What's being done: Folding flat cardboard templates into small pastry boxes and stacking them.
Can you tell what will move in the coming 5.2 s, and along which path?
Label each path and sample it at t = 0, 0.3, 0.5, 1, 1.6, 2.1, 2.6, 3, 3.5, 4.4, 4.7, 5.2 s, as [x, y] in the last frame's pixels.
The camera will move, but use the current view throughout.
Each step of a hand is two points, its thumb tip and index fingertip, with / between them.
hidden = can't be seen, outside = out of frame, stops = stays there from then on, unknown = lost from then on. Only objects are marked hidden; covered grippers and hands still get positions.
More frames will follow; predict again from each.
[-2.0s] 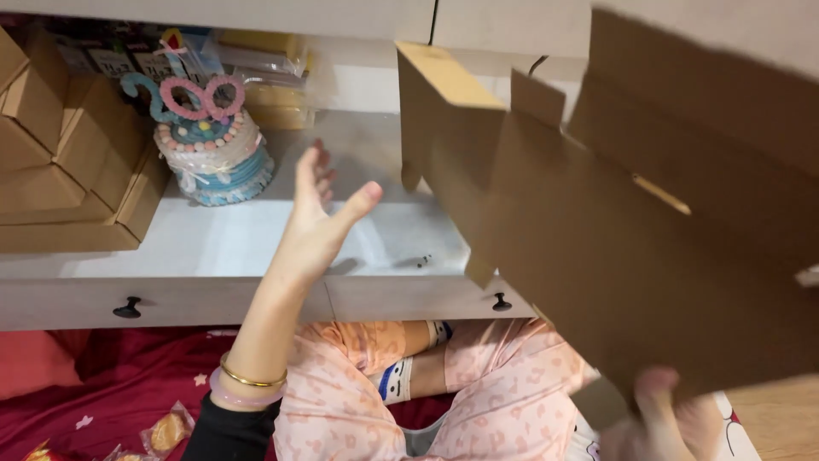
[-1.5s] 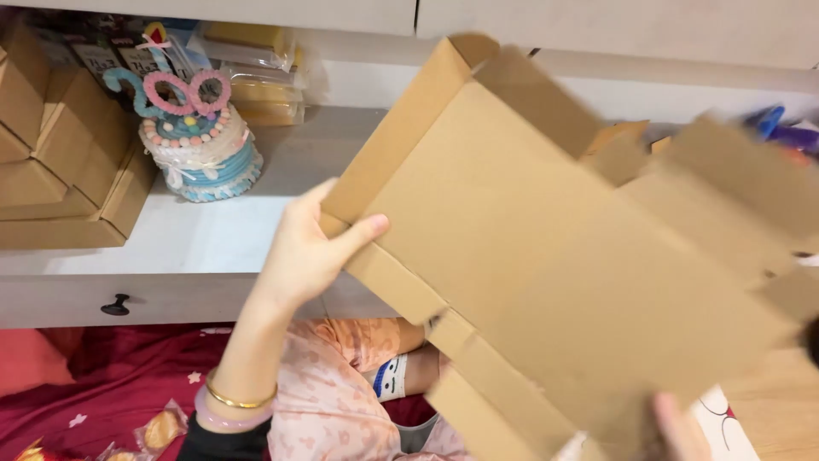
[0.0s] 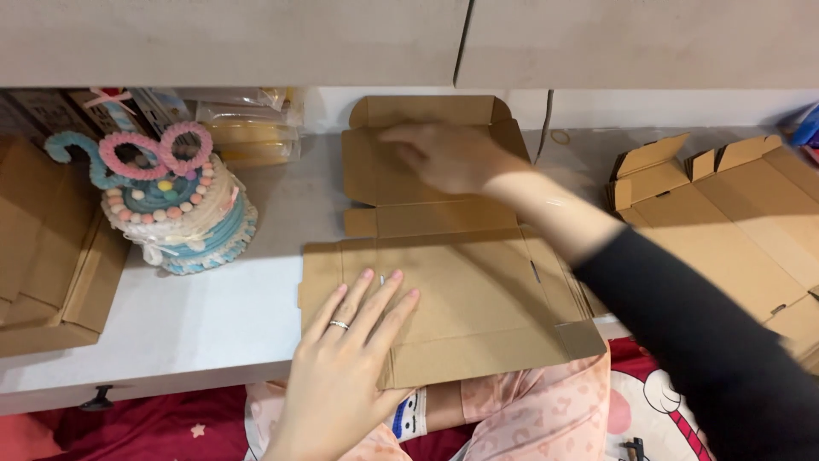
left hand: [420, 391]/[415, 293] [418, 375]/[413, 290] [413, 380]/[412, 289] [441, 376]/[410, 292] [436, 373]/[402, 299] [444, 387]/[399, 294] [387, 366]/[380, 293] [415, 393]/[383, 300] [418, 306]/[375, 257] [354, 281]/[332, 250] [354, 291]/[327, 240] [382, 348]/[342, 260]
right hand: [405, 151]/[381, 143] [412, 155]/[377, 139] [485, 163]/[447, 138] [425, 223]/[385, 212] [431, 242]/[388, 225] [560, 256]/[524, 239] [423, 381]/[409, 346] [573, 348]/[545, 319] [549, 290]/[530, 261] [573, 250]/[551, 242] [581, 253]/[558, 239] [568, 319]/[579, 253]

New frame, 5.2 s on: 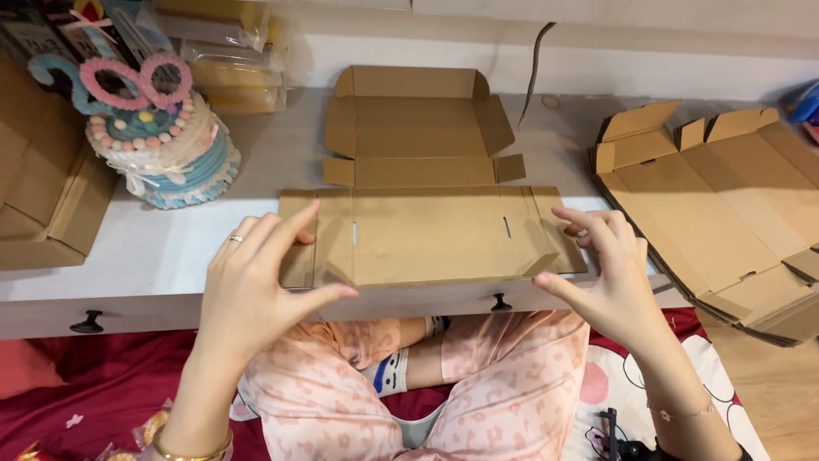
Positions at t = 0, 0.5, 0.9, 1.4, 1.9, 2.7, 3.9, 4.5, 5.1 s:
brown cardboard pastry box template: [425, 199] [419, 195] [430, 209] [440, 227] [450, 212] [464, 213] [460, 204] [453, 202] [453, 194]
left hand: [352, 292]/[317, 206] [352, 268]/[317, 154] [345, 231]/[313, 144] [380, 378]/[346, 198] [397, 346]/[352, 186] [415, 357]/[407, 208] [421, 326]/[389, 253] [417, 326]/[373, 262] [418, 325]/[379, 249]
right hand: [537, 278]/[553, 215] [522, 276]/[527, 154] [504, 276]/[497, 157] [519, 216]/[514, 174] [560, 215]/[546, 192] [586, 267]/[561, 217] [618, 241]/[597, 191] [544, 304]/[538, 260] [516, 304]/[542, 252]

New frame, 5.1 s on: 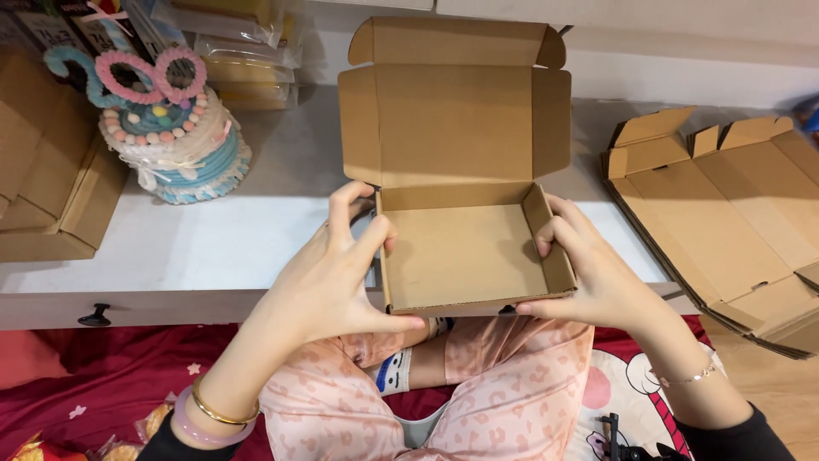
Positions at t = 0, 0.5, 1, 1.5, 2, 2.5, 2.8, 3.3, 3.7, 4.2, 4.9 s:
brown cardboard pastry box template: [458, 199] [454, 203] [448, 212] [431, 211] [450, 214] [456, 216] [458, 227] [466, 276] [464, 252] [479, 262] [489, 254]
left hand: [420, 330]/[383, 252] [425, 329]/[380, 260] [420, 341]/[375, 197] [412, 343]/[369, 193] [422, 339]/[360, 180] [419, 341]/[375, 202] [418, 341]/[367, 220] [380, 326]/[360, 260] [407, 309]/[361, 224] [392, 274]/[341, 222] [404, 273]/[351, 237]
right hand: [519, 310]/[547, 259] [506, 318]/[523, 253] [508, 325]/[524, 222] [437, 249]/[422, 198] [537, 229]/[564, 160] [524, 256]/[543, 165] [536, 259]/[526, 186] [514, 328]/[550, 206] [531, 302]/[574, 222] [547, 287]/[625, 231] [545, 274]/[623, 220]

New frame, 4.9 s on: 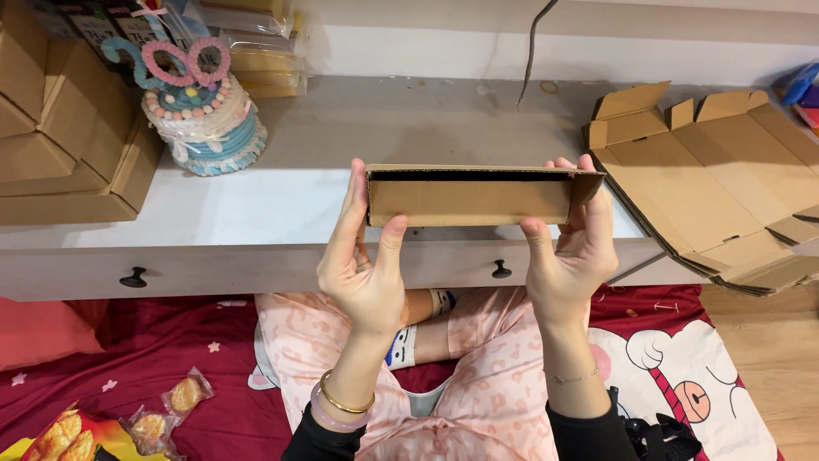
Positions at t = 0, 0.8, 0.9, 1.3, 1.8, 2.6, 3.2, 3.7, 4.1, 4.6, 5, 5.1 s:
brown cardboard pastry box template: [476, 196] [473, 191] [471, 185] [466, 186] [425, 192] [426, 189] [491, 182] [475, 195] [488, 191] [421, 189] [496, 196] [495, 199]
left hand: [404, 213]/[360, 180] [408, 218]/[368, 187] [406, 211]/[369, 175] [394, 199]/[381, 181] [529, 219]/[518, 213] [506, 203]/[508, 212] [400, 200]/[400, 181] [496, 233]/[517, 207] [459, 213]/[461, 196] [500, 232]/[524, 217] [382, 191]/[380, 166] [392, 206]/[378, 174]
right hand: [527, 215]/[590, 165] [525, 213]/[585, 165] [530, 209]/[580, 169] [542, 208]/[555, 191] [531, 226]/[526, 227] [518, 227]/[527, 222] [575, 202]/[590, 214] [527, 213]/[534, 207] [533, 201]/[555, 212] [527, 224]/[530, 222] [554, 218]/[567, 210] [548, 230]/[562, 215]

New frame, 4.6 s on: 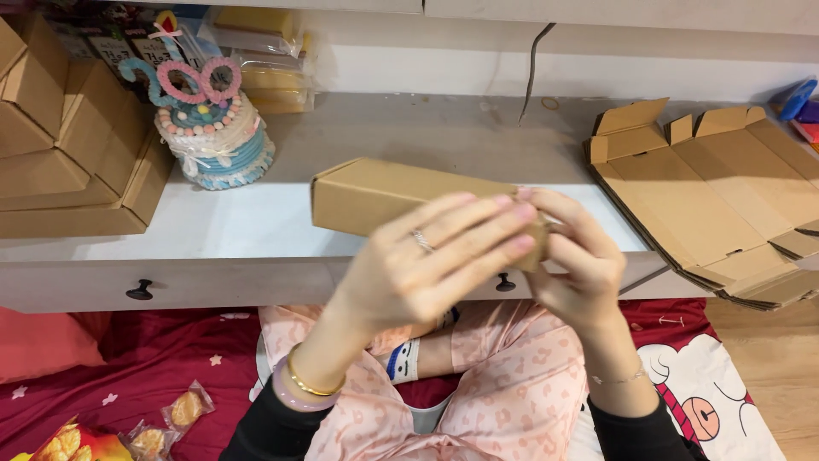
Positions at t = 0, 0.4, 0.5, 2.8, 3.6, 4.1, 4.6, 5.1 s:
brown cardboard pastry box template: [422, 205] [497, 212] [495, 214] hidden hidden hidden hidden hidden
brown cardboard pastry box template: [710, 199] [710, 199] [710, 199] [710, 199] [734, 191] [743, 184] [697, 158] [497, 198]
left hand: [501, 248]/[524, 233] [384, 207]/[383, 183] [394, 222]/[381, 192] [297, 214]/[292, 149] [438, 249]/[437, 208] [668, 300]/[668, 252] [656, 313]/[656, 251] unknown
right hand: [528, 239]/[530, 237] [554, 232]/[567, 225] [549, 245]/[563, 229] [669, 284]/[703, 239] [740, 262]/[717, 250] [712, 272]/[711, 262] [711, 252]/[693, 238] [359, 256]/[377, 272]

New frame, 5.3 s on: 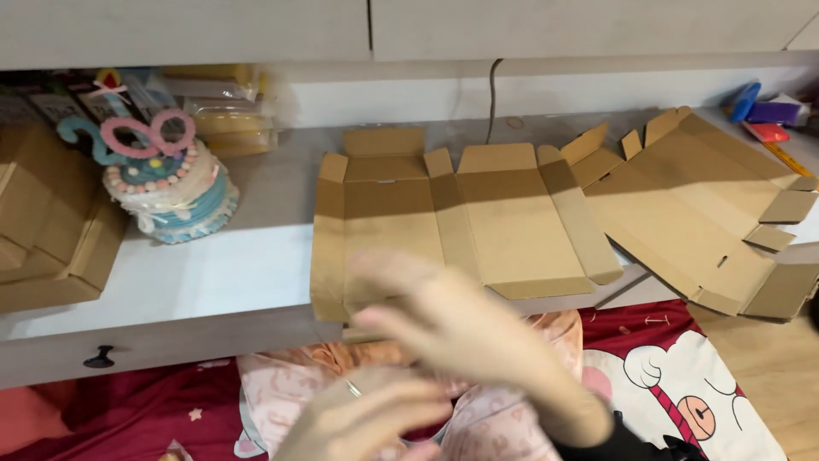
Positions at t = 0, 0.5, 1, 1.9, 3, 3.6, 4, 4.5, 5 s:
brown cardboard pastry box template: [454, 230] [429, 231] [427, 234] [425, 230] [427, 238] [428, 240] [551, 241] [524, 260] [428, 257]
left hand: [434, 434]/[448, 401] [470, 290]/[422, 233] [399, 283]/[364, 234] [402, 218]/[378, 166] [323, 199]/[307, 158] [387, 321]/[409, 300] [369, 415]/[397, 337] [368, 371]/[379, 335] [317, 332]/[321, 320]
right hand: [363, 315]/[352, 275] [449, 296]/[440, 236] [489, 262]/[513, 223] [436, 203]/[432, 167] [502, 192]/[492, 168] [625, 292]/[634, 252] [795, 289]/[736, 185] [673, 162]/[665, 157] [486, 189]/[494, 189]

